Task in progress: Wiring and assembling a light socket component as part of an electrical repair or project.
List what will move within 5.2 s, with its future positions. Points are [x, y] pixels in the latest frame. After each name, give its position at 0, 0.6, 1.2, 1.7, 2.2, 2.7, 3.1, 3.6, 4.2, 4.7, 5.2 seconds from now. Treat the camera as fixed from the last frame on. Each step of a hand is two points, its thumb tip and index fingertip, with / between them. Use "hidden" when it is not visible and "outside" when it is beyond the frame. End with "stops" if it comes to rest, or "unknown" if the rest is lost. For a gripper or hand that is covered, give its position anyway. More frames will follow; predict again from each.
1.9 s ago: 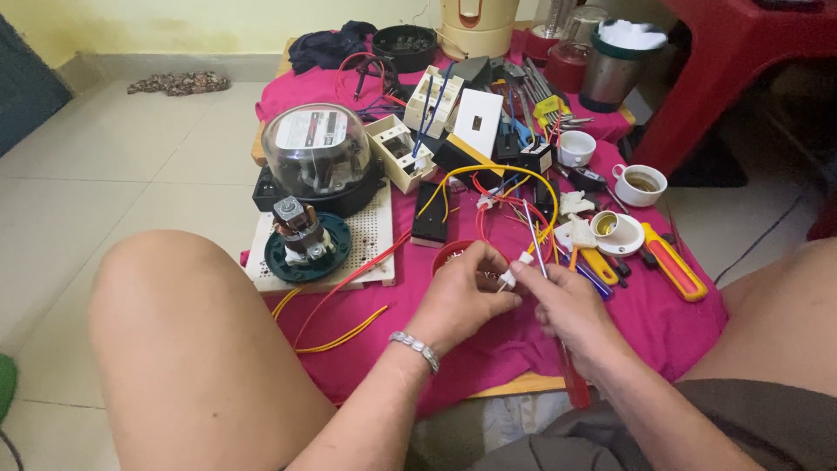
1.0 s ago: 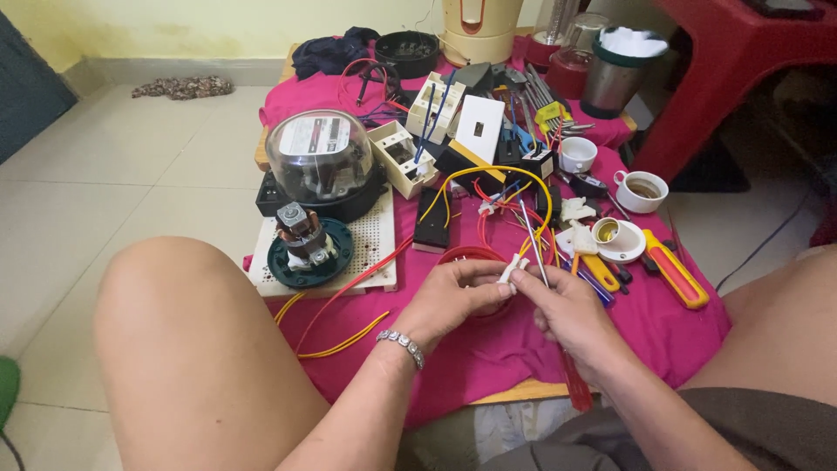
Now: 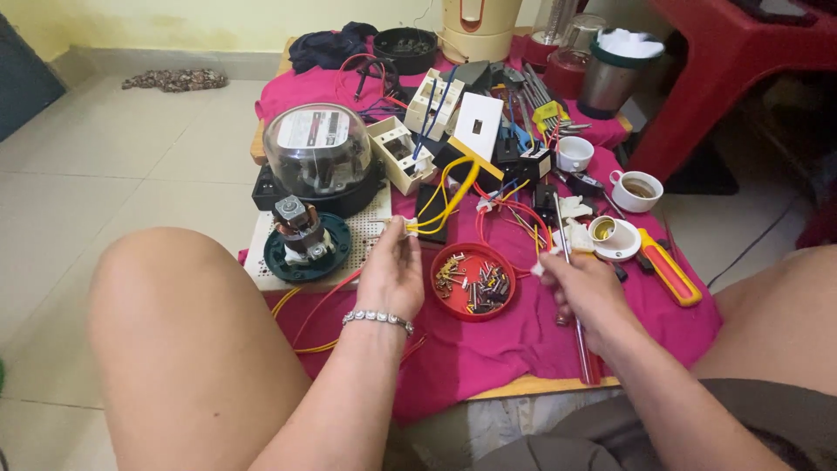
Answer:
long red-handled screwdriver: [573, 288] [546, 291] [526, 280] stops
small orange tester screwdriver: [570, 268] [570, 268] [570, 268] [570, 268] [570, 268] [570, 268] [570, 268] [570, 268] [554, 260] [520, 230] [476, 248]
white plug base: [403, 229] [368, 192] [437, 224] [398, 190] [423, 212] [419, 216] [421, 217] [422, 221] [427, 224] [419, 224] [418, 222]
white plug cover: [539, 268] [499, 243] [499, 243] [493, 237] [516, 224] [558, 234] [566, 238] stops
yellow wire pair with pins: [464, 177] [458, 226] [436, 282] [446, 263] [433, 269] [445, 281] [446, 283] [446, 283] [453, 289] [445, 287] [481, 269]
left hand: [398, 217]/[396, 221] [384, 194]/[345, 176] [435, 244]/[440, 215] [407, 203]/[395, 202] [418, 228]/[409, 216] [422, 231]/[412, 226] [424, 233]/[413, 227] [409, 236]/[417, 231] [420, 238]/[419, 236] [430, 227]/[421, 230] [428, 226]/[412, 217]
right hand: [545, 259]/[546, 273] [546, 281]/[547, 253] [525, 260]/[517, 245] [508, 252]/[502, 235] [522, 242]/[527, 226] [576, 239]/[569, 229] [564, 276]/[565, 274] [600, 278]/[589, 274] [566, 271]/[577, 265] [542, 247]/[540, 223] [498, 269]/[485, 239]

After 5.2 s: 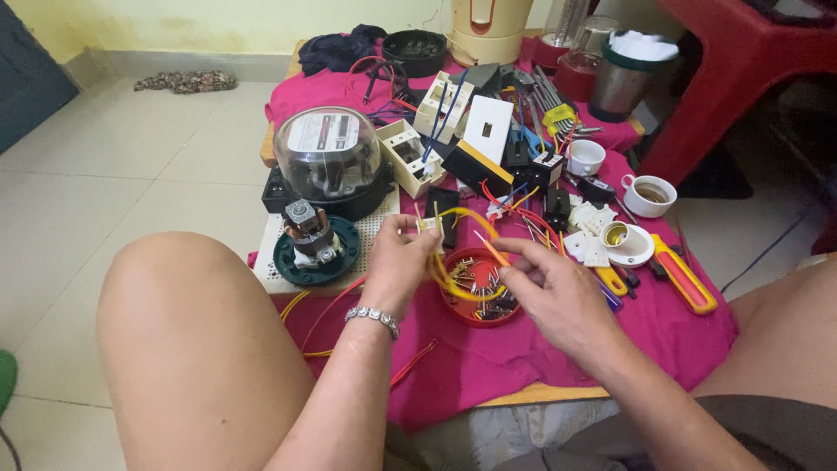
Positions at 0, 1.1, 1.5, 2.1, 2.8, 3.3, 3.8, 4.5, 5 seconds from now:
small orange tester screwdriver: [507, 266] [484, 290] [478, 287] [477, 287] [488, 298] [488, 284] [486, 280] [512, 282] [518, 295]
white plug base: [429, 229] [454, 263] [457, 263] [460, 267] [458, 269] [457, 271] [454, 271] [473, 269] [482, 267]
yellow wire pair with pins: [492, 277] [501, 271] [508, 261] [509, 260] [478, 297] [490, 260] [488, 253] [491, 276] [486, 280]
left hand: [439, 234]/[423, 224] [458, 245]/[452, 243] [463, 249]/[461, 243] [453, 250]/[448, 254] [432, 246]/[432, 241] [451, 236]/[451, 228] [442, 240]/[441, 234] [474, 234]/[474, 229] [482, 236]/[482, 229]
right hand: [510, 278]/[496, 248] [485, 304]/[459, 276] [488, 304]/[462, 271] [490, 290]/[465, 255] [484, 281]/[469, 261] [460, 295]/[468, 284] [460, 296]/[461, 290] [492, 268]/[486, 270] [492, 264]/[491, 270]

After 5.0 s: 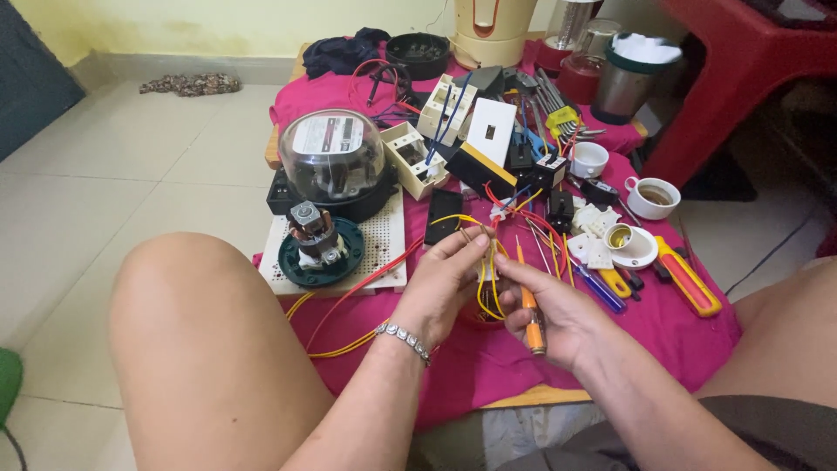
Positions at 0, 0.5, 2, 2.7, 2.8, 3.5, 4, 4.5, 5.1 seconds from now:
long red-handled screwdriver: [544, 262] [544, 262] [544, 262] [582, 310] [595, 311] [572, 300] [570, 303] [577, 310] [572, 301]
small orange tester screwdriver: [528, 298] [534, 288] [621, 285] stops
white plug base: [488, 268] [507, 266] [596, 258] stops
yellow wire pair with pins: [492, 281] [501, 269] [479, 287] [486, 291] [482, 292] [473, 296] [474, 299] stops
left hand: [489, 237]/[489, 230] [507, 246]/[505, 231] [415, 230]/[418, 219] [420, 235]/[419, 225] [417, 233]/[415, 225] [420, 230]/[423, 223] [423, 232]/[427, 223] [427, 236]/[435, 229] [430, 238]/[437, 232]
right hand: [498, 266]/[497, 272] [508, 257]/[512, 262] [591, 292]/[600, 266] [570, 324]/[580, 321] [579, 327]/[577, 319] [554, 305]/[542, 290] [556, 303]/[542, 289] [559, 298]/[535, 297] [551, 310]/[535, 297]

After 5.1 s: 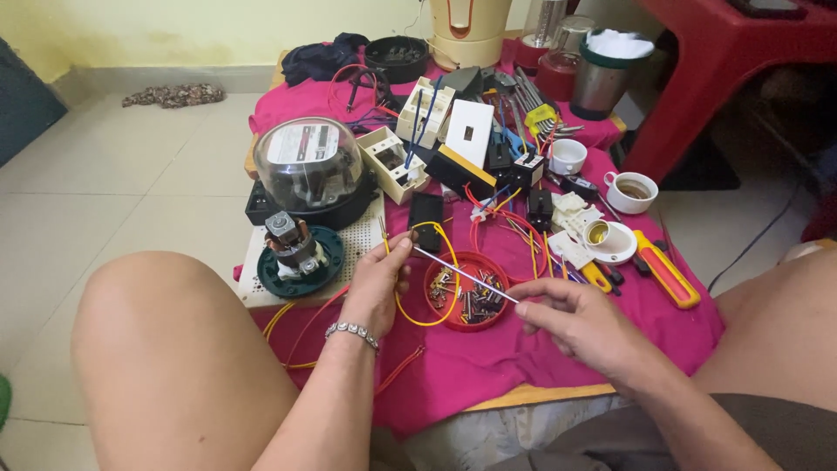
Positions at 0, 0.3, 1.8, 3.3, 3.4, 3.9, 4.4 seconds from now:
left hand: [406, 242]/[414, 236] [407, 243]/[415, 238] [407, 243]/[415, 237] [416, 246]/[423, 256] [417, 247]/[422, 257] [414, 241]/[419, 249] [408, 243]/[411, 253]
right hand: [524, 309]/[510, 297] [525, 319]/[514, 301] [521, 313]/[516, 308] [527, 329]/[519, 303] [527, 332]/[521, 305] [530, 333]/[522, 302] [532, 322]/[524, 302]

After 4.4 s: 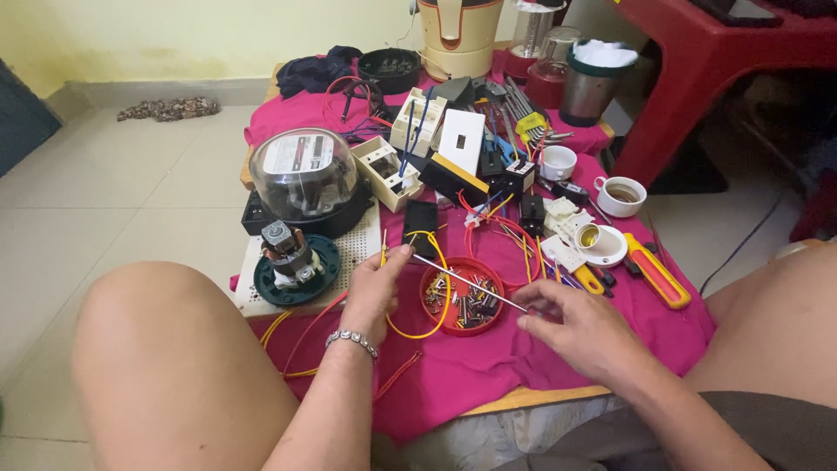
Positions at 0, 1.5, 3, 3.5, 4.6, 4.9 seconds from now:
right hand: [527, 325]/[518, 306] [530, 315]/[527, 322] [523, 319]/[531, 309] [521, 329]/[529, 309] [525, 320]/[513, 308] [520, 314]/[514, 311]

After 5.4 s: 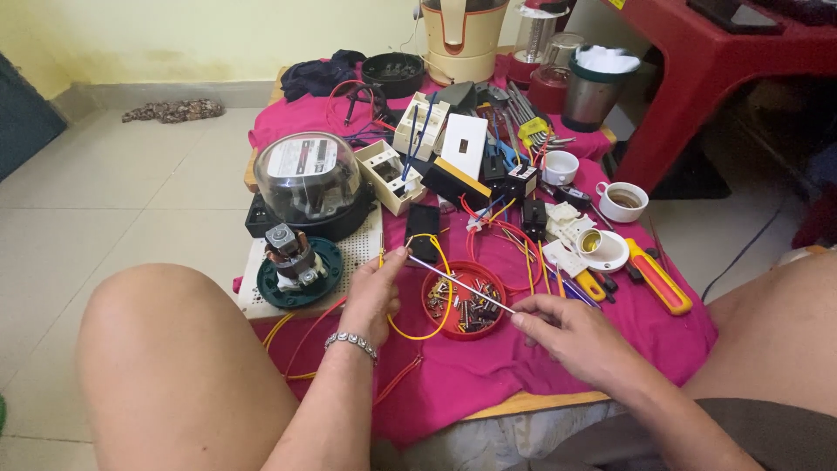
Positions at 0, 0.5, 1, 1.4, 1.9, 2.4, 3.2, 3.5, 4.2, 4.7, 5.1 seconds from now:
long red-handled screwdriver: [510, 310] [510, 310] [510, 311] [511, 311] [511, 311] [510, 312] [531, 288] [540, 286] [532, 287] [529, 285] [507, 299]
left hand: [400, 249]/[406, 260] [400, 249]/[407, 259] [400, 250]/[408, 258] [400, 250]/[406, 260] [400, 249]/[407, 260] [399, 249]/[404, 261] [404, 248]/[399, 250] [416, 264]/[413, 264] [432, 286]/[426, 274] [382, 247]/[386, 239] [390, 244]/[383, 238]
right hand: [520, 321]/[515, 318] [521, 321]/[514, 318] [522, 321]/[517, 316] [522, 320]/[516, 317] [521, 321]/[515, 320] [520, 320]/[511, 324] [536, 291]/[528, 299] [546, 287]/[537, 295] [541, 292]/[532, 302] [537, 289]/[527, 296] [508, 307]/[501, 293]

